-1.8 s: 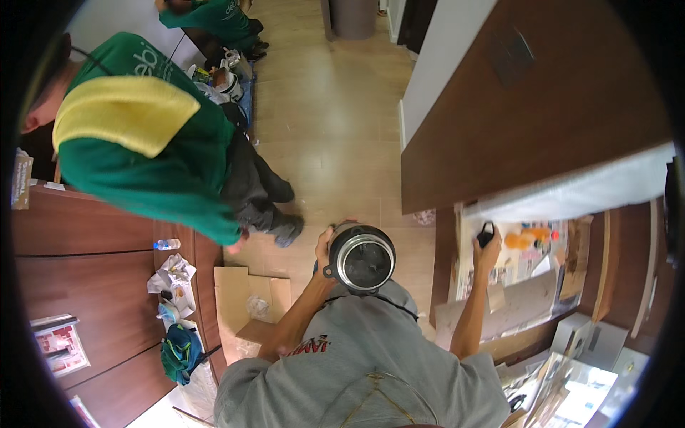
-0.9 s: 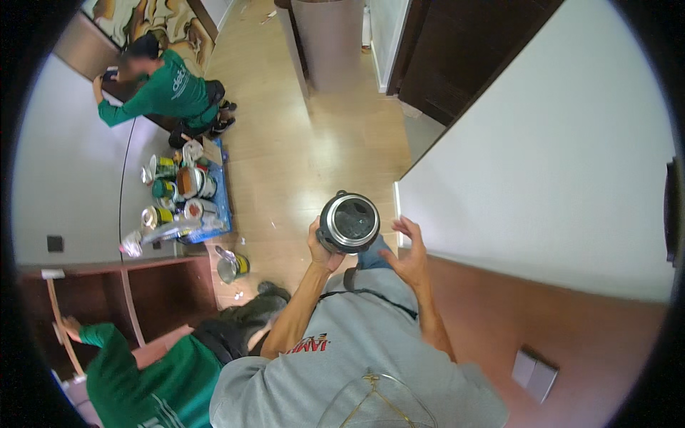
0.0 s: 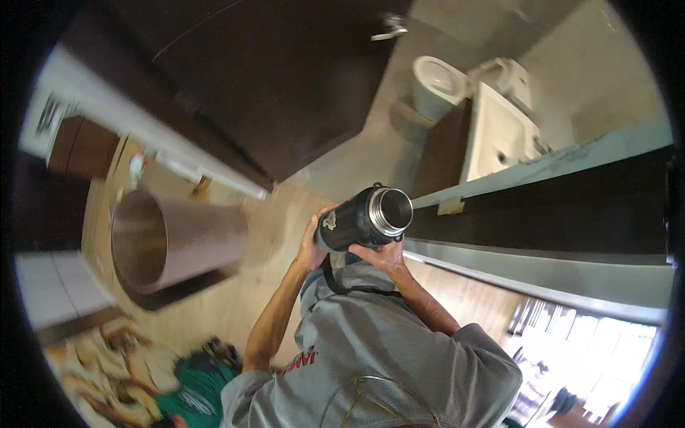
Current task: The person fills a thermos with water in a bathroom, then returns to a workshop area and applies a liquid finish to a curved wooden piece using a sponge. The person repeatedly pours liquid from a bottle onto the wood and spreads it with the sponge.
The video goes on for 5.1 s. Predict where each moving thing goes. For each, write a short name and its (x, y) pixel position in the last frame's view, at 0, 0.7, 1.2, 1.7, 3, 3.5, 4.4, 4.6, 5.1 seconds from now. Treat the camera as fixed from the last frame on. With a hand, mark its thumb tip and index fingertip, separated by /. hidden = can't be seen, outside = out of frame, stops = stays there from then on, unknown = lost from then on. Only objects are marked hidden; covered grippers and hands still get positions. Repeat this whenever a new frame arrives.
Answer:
black steel thermos: (362, 220) (450, 122) (510, 129) (500, 130) (497, 143) stops
chrome faucet lever: (542, 146) (542, 146) (542, 146) (542, 146) (537, 170) (541, 179) (540, 174) stops
left hand: (311, 212)/(336, 203) (346, 102)/(357, 107) (438, 72)/(445, 80) (506, 82)/(509, 89) (530, 172)/(535, 179) (532, 183)/(534, 189) (530, 176)/(531, 182) stops
right hand: (346, 250)/(370, 206) (446, 113)/(473, 130) (513, 119)/(523, 146) (506, 126)/(507, 145) (507, 141)/(504, 161) stops

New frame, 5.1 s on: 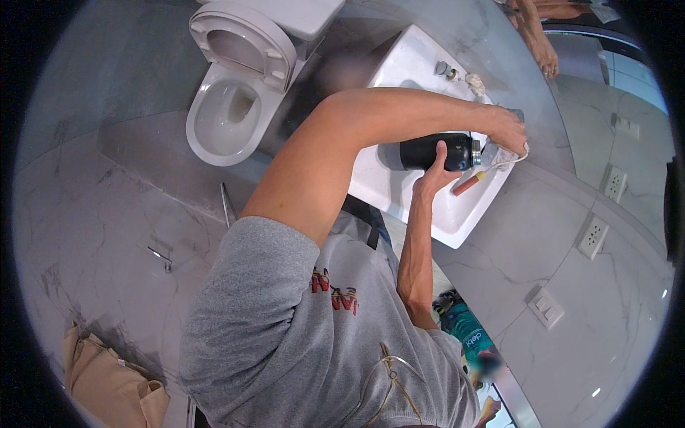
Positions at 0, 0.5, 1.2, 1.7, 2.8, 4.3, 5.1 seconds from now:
black steel thermos: (430, 152) (430, 152) (430, 151) (430, 152) (430, 150) (452, 335) (490, 322)
chrome faucet lever: (514, 120) (514, 119) (514, 119) (514, 119) (513, 120) (535, 321) hidden
left hand: (508, 149)/(512, 148) (507, 147)/(512, 145) (508, 150)/(511, 146) (509, 151)/(511, 148) (500, 154)/(508, 151) (408, 245)/(409, 238) (415, 261)/(409, 258)
right hand: (441, 143)/(456, 152) (441, 143)/(455, 152) (440, 143)/(455, 152) (440, 143)/(454, 151) (431, 140)/(453, 149) (436, 341)/(465, 329) (483, 323)/(495, 321)

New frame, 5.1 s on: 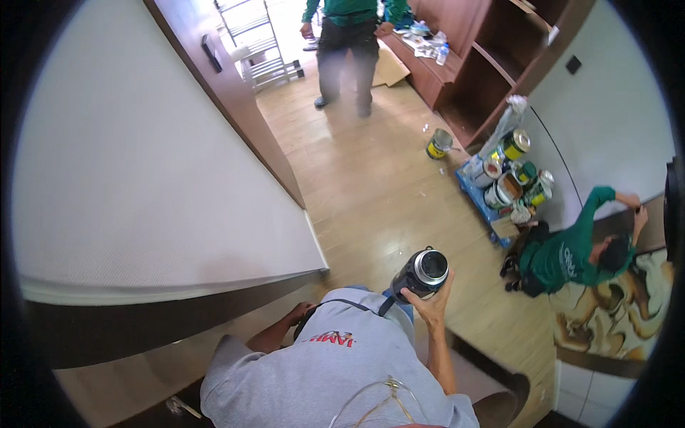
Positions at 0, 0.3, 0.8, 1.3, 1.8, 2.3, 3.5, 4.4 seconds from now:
black steel thermos: (420, 275) (423, 220) (393, 120) (325, 67) (275, 56) (252, 62) (230, 58) (229, 61)
black thermos lid with loop handle: hidden hidden hidden (228, 77) (228, 77) (228, 77) (213, 34) (216, 38)
left hand: (315, 306)/(318, 308) (335, 269)/(334, 271) (398, 153)/(375, 127) (337, 79)/(315, 68) (293, 61)/(269, 65) (265, 54)/(245, 66) (241, 52)/(222, 65) (240, 55)/(222, 65)
right hand: (398, 293)/(437, 262) (409, 237)/(436, 204) (389, 137)/(395, 103) (321, 75)/(325, 54) (279, 54)/(268, 45) (238, 76)/(224, 77) (221, 37)/(209, 43) (224, 41)/(210, 46)

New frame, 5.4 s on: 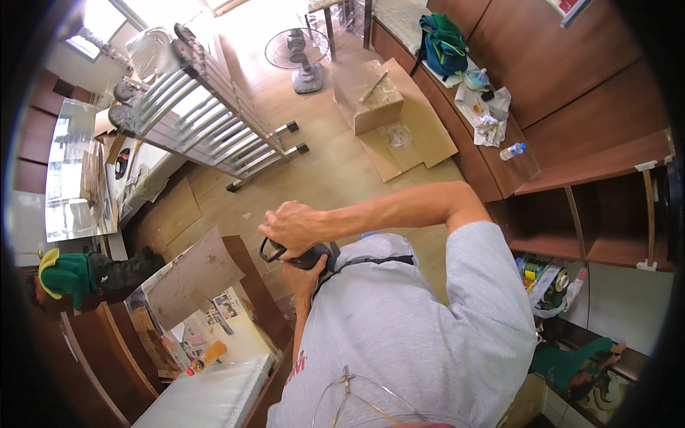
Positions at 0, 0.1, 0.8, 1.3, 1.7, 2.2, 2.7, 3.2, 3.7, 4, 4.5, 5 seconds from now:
black steel thermos: (310, 255) (323, 245) (389, 157) (443, 101) (462, 81) (456, 76) (453, 80) (457, 76) stops
black thermos lid with loop handle: (278, 246) (294, 229) (391, 106) (456, 70) (475, 65) (463, 65) (455, 68) (465, 65) hidden hidden hidden hidden
left hand: (325, 257)/(302, 248) (339, 246)/(311, 235) (404, 165)/(380, 142) (443, 119)/(434, 97) (456, 105)/(438, 85) (424, 189)/(403, 198) (420, 188)/(400, 197) (372, 194)/(355, 199) (278, 217)/(270, 223) (234, 289)/(232, 293) (222, 342)/(237, 355) (224, 352)/(239, 362)
right hand: (283, 261)/(275, 230) (296, 244)/(294, 213) (378, 126)/(394, 113) (448, 90)/(451, 77) (470, 82)/(471, 68) (460, 78)/(460, 64) (455, 77)/(454, 63) (419, 116)/(420, 108) (319, 130)/(313, 125) (269, 158)/(262, 157) (178, 213)/(174, 219) (169, 233)/(170, 240)

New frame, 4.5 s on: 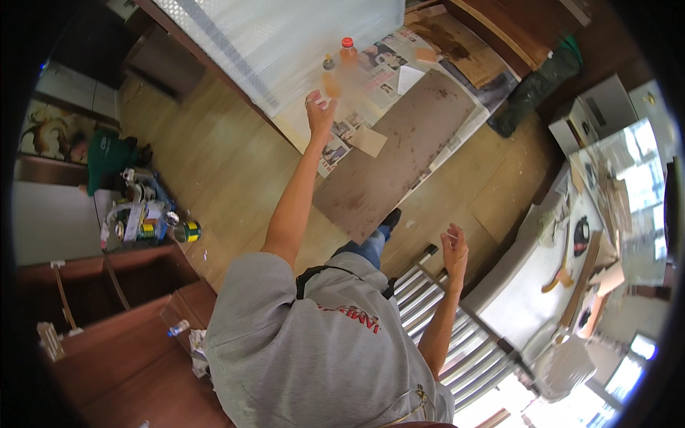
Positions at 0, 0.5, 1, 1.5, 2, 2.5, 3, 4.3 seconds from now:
clear bottle of amber finish: (349, 58) (349, 58) (349, 58) (349, 58) (356, 61) (393, 73) (419, 71) (408, 90)
red bottle cap: (348, 43) (348, 43) (348, 43) (348, 43) (361, 43) (396, 50) (426, 46) (424, 60)
left hand: (336, 100)/(317, 92) (340, 84)/(319, 82) (334, 102)/(307, 100) (380, 148)/(354, 146) (384, 113)/(364, 101) (405, 83)/(382, 74) (426, 86)/(405, 78) (419, 94)/(406, 89)
right hand: (442, 236)/(451, 226) (455, 206)/(456, 194) (432, 116)/(425, 105) (343, 52)/(337, 32) (358, 50)/(355, 42) (396, 58)/(386, 44) (409, 57)/(409, 63) (429, 72)/(416, 59)

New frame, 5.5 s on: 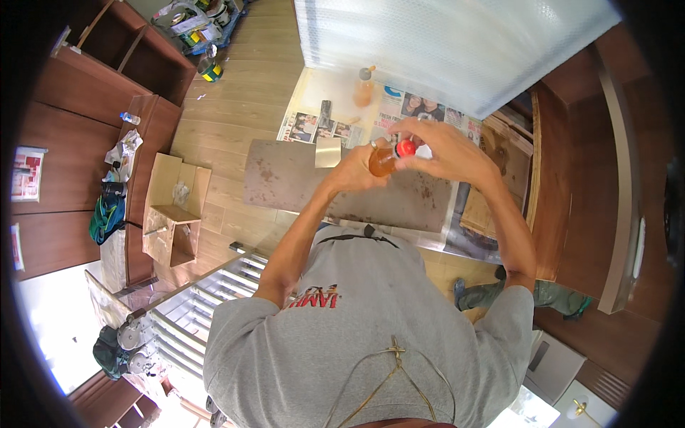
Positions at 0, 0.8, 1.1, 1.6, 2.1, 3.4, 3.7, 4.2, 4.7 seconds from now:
clear bottle of amber finish: (384, 159) (380, 158) (387, 162) (394, 177) (387, 183) (349, 170) (348, 166) (349, 168) (323, 165)
red bottle cap: (406, 149) (400, 147) (406, 147) (413, 168) (451, 160) (466, 163) stops
curved brown wooden panel: (348, 186) (348, 186) (348, 186) (348, 186) (348, 186) (348, 188) (348, 189) (352, 177) (354, 169)
left hand: (389, 178)/(393, 156) (386, 176)/(384, 155) (394, 174)/(392, 161) (396, 194)/(397, 174) (388, 201)/(393, 178) (362, 182)/(355, 165) (363, 179)/(355, 161) (363, 178)/(356, 160) (347, 171)/(334, 150)
right hand: (407, 165)/(400, 144) (397, 160)/(392, 139) (402, 159)/(402, 144) (411, 178)/(409, 164) (447, 170)/(449, 153) (440, 192)/(454, 187) (442, 192)/(453, 186) (438, 179)/(449, 170) (327, 163)/(328, 141)

